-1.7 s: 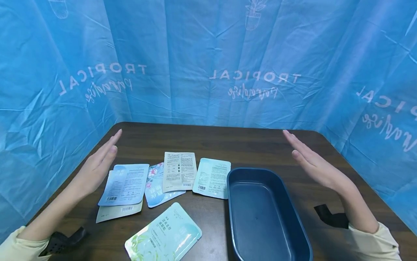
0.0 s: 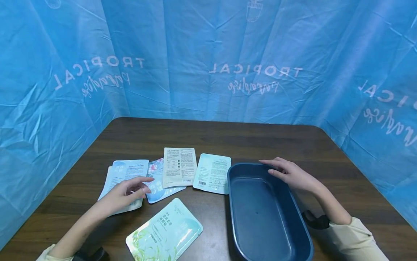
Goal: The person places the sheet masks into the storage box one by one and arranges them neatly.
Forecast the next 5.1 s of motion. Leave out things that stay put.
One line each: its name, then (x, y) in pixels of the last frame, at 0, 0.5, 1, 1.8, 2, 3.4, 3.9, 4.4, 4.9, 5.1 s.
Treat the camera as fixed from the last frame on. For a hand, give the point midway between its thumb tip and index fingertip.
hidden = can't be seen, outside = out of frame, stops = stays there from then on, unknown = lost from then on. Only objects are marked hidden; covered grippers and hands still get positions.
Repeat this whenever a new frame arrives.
green sheet mask packet with plant print: (165, 231) (165, 231) (165, 231) (165, 231) (166, 233) (193, 192) (239, 187) (254, 195) (259, 199) (259, 199)
left hand: (152, 185) (160, 207) (163, 220) (162, 224) (161, 223) (180, 176) (226, 172) (246, 178) (250, 176) (250, 178)

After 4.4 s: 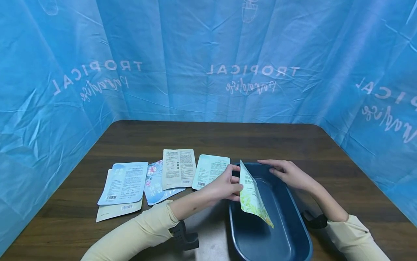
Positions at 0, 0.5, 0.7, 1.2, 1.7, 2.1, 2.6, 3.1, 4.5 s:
green sheet mask packet with plant print: (252, 195) (258, 198) (258, 199) (260, 204) (260, 205) (259, 209) stops
left hand: (244, 178) (248, 176) (248, 178) (248, 185) (247, 187) (240, 185) (211, 170) (166, 147) (167, 160)

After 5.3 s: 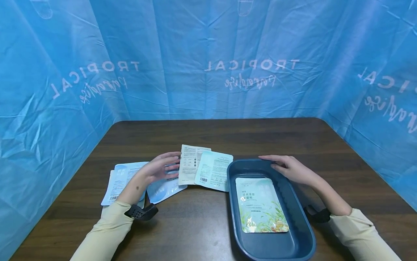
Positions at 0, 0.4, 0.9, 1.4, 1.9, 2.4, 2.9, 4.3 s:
cream sheet mask packet: (193, 165) (195, 164) (189, 160) (174, 149) (190, 145) (233, 169) (254, 199) (262, 202)
left hand: (180, 156) (187, 160) (179, 157) (160, 148) (175, 143) (218, 162) (240, 188) (258, 191)

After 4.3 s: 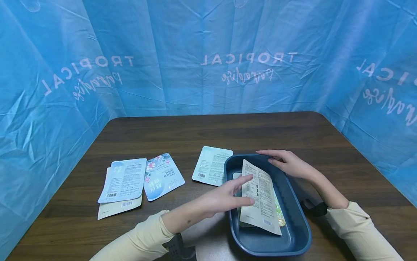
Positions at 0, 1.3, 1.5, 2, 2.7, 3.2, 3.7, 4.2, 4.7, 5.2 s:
pale blue sheet mask packet: (124, 180) (124, 180) (124, 180) (124, 180) (124, 180) (125, 178) (124, 179) (130, 166) (158, 160) (203, 167)
left hand: (255, 187) (238, 172) (208, 156) (134, 149) (127, 169) (127, 170) (125, 164) (125, 146) (151, 138) (193, 144)

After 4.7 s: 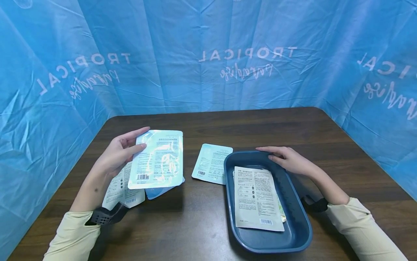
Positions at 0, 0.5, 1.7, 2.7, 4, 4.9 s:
pale blue sheet mask packet: (157, 159) (203, 165) (261, 197) (265, 196) (265, 199) (265, 199)
left hand: (149, 137) (193, 143) (248, 170) (250, 172) (207, 136) (203, 155)

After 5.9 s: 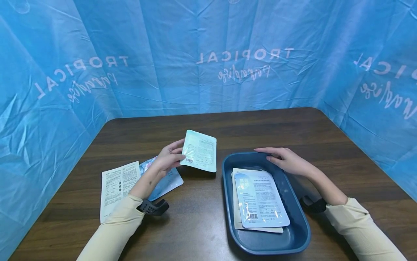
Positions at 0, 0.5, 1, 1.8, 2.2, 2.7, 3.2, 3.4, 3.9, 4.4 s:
mint green sheet mask packet: (199, 151) (192, 138) (203, 139) (240, 167) (246, 182) (246, 186) (248, 187) (251, 188) (254, 192) (255, 196)
left hand: (186, 148) (175, 138) (184, 138) (222, 160) (230, 171) (234, 176) (238, 180) (242, 182) (238, 179) (215, 161)

